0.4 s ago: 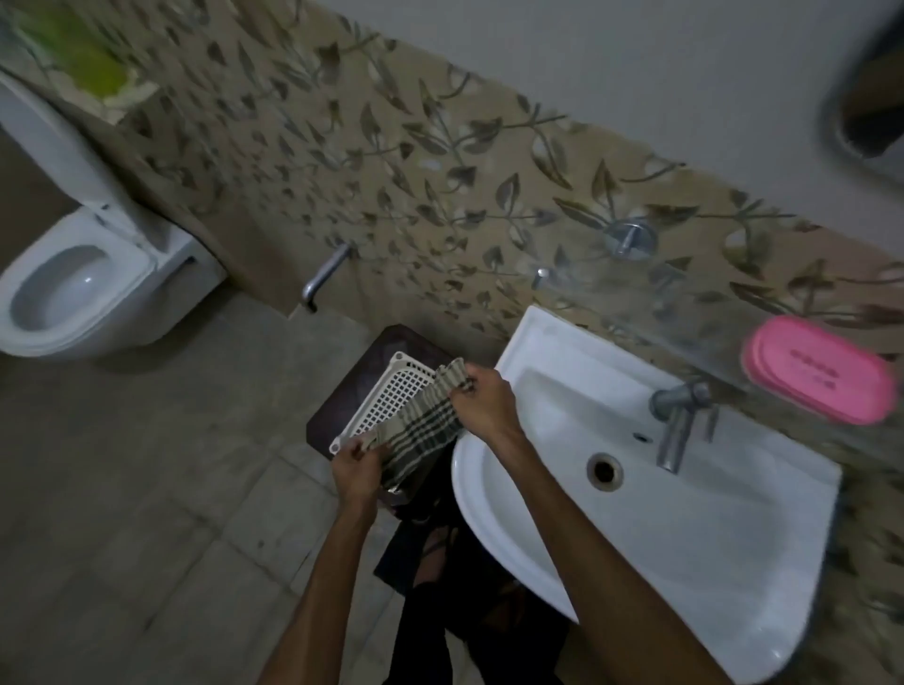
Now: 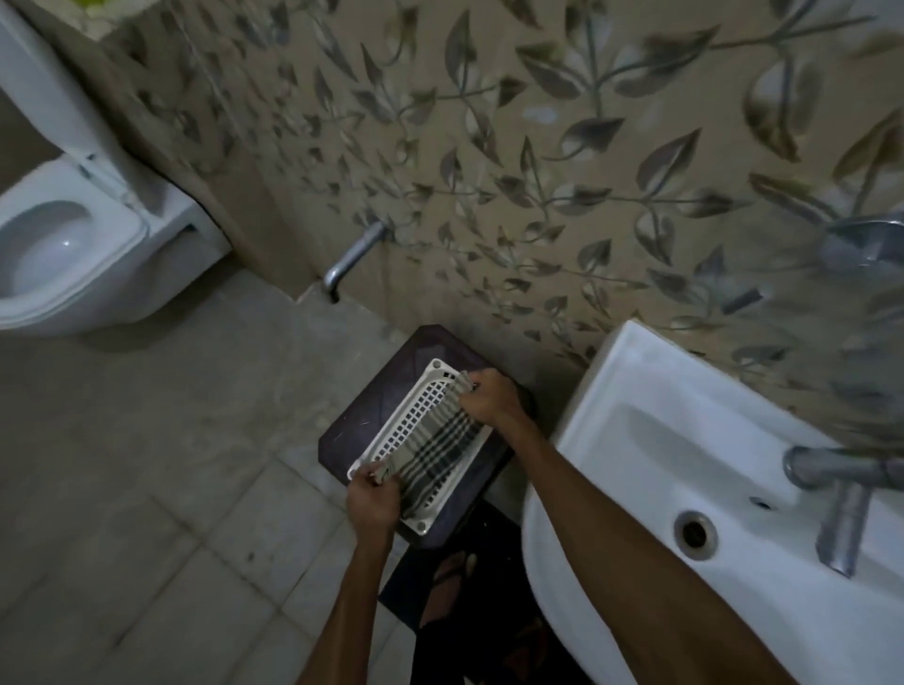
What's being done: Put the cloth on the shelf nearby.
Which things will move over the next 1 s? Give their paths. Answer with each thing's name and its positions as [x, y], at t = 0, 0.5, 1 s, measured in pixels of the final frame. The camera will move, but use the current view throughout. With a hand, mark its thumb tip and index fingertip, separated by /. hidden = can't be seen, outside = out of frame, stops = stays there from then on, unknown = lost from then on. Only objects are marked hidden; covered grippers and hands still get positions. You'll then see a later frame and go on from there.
plaid cloth: [431, 445] [431, 430] [443, 415]
left hand: [399, 482]/[390, 473] [419, 494]/[421, 458] [434, 470]/[424, 447]
right hand: [463, 401]/[465, 406] [450, 427]/[450, 415] [425, 440]/[438, 418]

